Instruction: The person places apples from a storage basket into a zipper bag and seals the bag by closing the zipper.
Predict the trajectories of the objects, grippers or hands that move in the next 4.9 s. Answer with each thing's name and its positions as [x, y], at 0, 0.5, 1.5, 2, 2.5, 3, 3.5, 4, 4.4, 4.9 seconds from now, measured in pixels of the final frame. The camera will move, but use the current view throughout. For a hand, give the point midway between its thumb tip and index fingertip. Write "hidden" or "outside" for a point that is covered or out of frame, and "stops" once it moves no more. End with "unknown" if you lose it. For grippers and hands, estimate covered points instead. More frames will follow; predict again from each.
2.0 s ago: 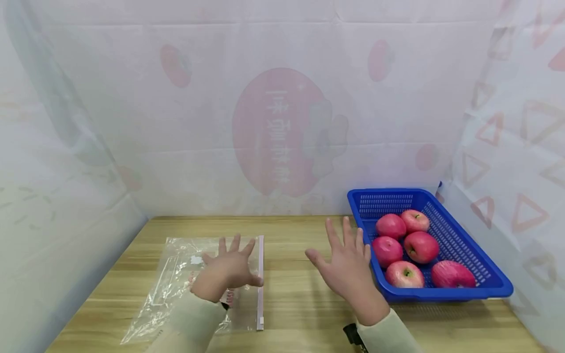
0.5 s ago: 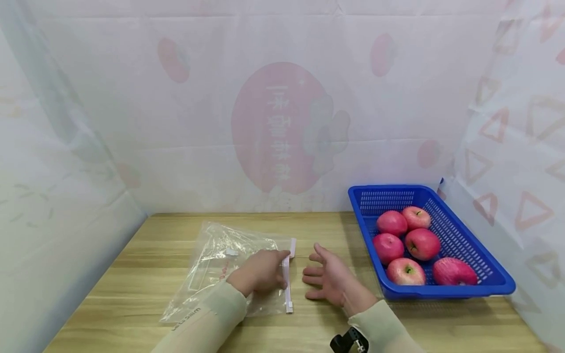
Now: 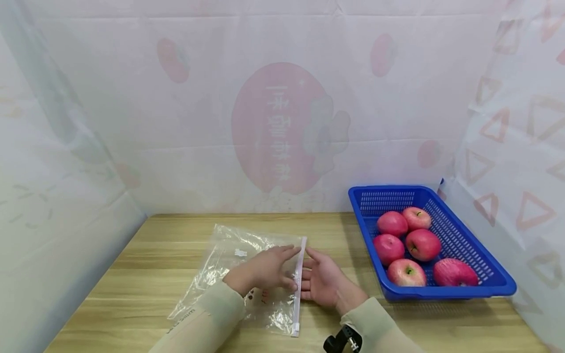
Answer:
clear plastic zipper bag: [245, 279] [247, 278] [253, 281] [254, 280] [256, 281] [258, 284] [258, 280] [265, 280] stops
left hand: [292, 266] [293, 264] [291, 253] [291, 253] [296, 253] [294, 257] [291, 252] [283, 260] [281, 258] [277, 255]
right hand: [292, 255] [294, 251] [293, 248] [296, 245] [299, 239] [296, 245] [289, 267] [291, 296] [274, 289] [268, 289]

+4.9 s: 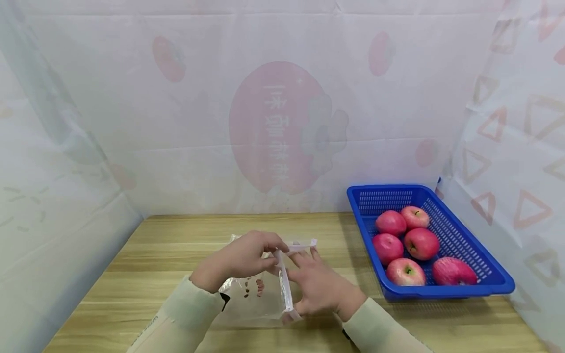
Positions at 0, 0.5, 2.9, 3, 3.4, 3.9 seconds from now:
clear plastic zipper bag: [263, 282] [265, 282] [254, 272] stops
red and yellow apple: [421, 244] [421, 244] [420, 243] [420, 242] [420, 242] [418, 226]
left hand: [276, 255] [274, 255] [269, 242] stops
right hand: [267, 290] [268, 294] [407, 230] unknown

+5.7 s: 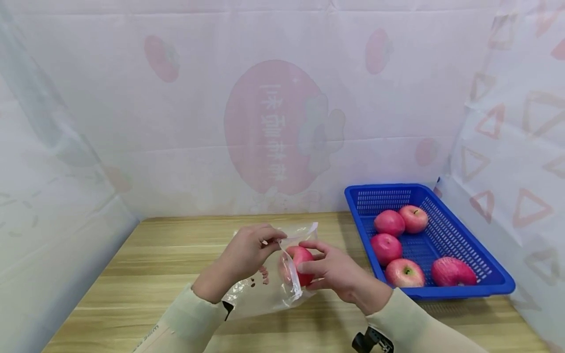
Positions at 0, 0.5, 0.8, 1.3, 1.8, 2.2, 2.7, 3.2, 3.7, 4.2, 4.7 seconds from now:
red and yellow apple: [298, 267] [255, 288] [249, 289] stops
dark red streaked apple: [454, 273] [454, 273] [454, 273] [454, 273] [454, 273] [446, 269] [440, 258] [430, 253] [430, 253] [420, 243] [418, 242]
right hand: [291, 254] [281, 267] [281, 270] [326, 244] [415, 232] [418, 238] [415, 234] [425, 227] [415, 228] [406, 227] [403, 234]

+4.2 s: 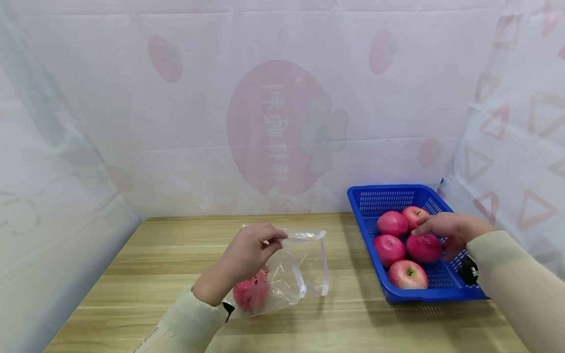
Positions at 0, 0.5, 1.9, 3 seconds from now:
dark red streaked apple: [425, 247] [422, 246] [322, 260] [270, 262]
right hand: [410, 229] [406, 235] [318, 245] [303, 248]

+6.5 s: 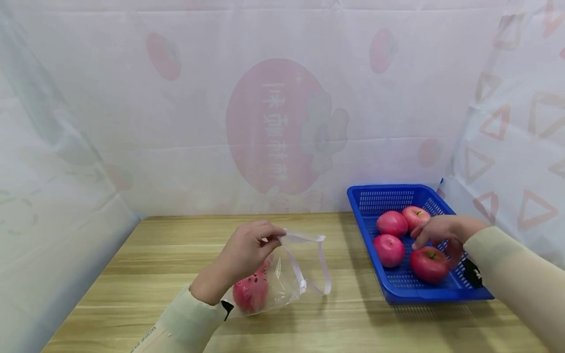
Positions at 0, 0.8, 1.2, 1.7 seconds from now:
pink and pale yellow apple: [430, 265] [427, 254] [425, 250] [422, 224]

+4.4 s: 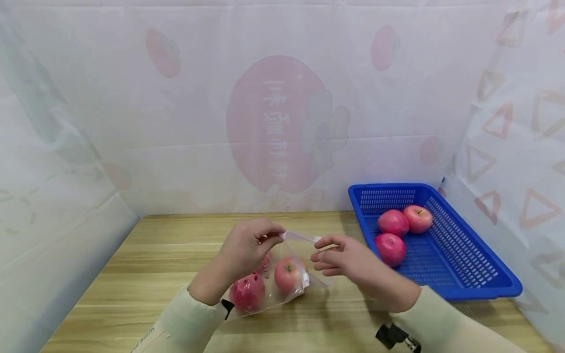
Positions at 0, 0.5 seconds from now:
right hand: [309, 249] [381, 238]

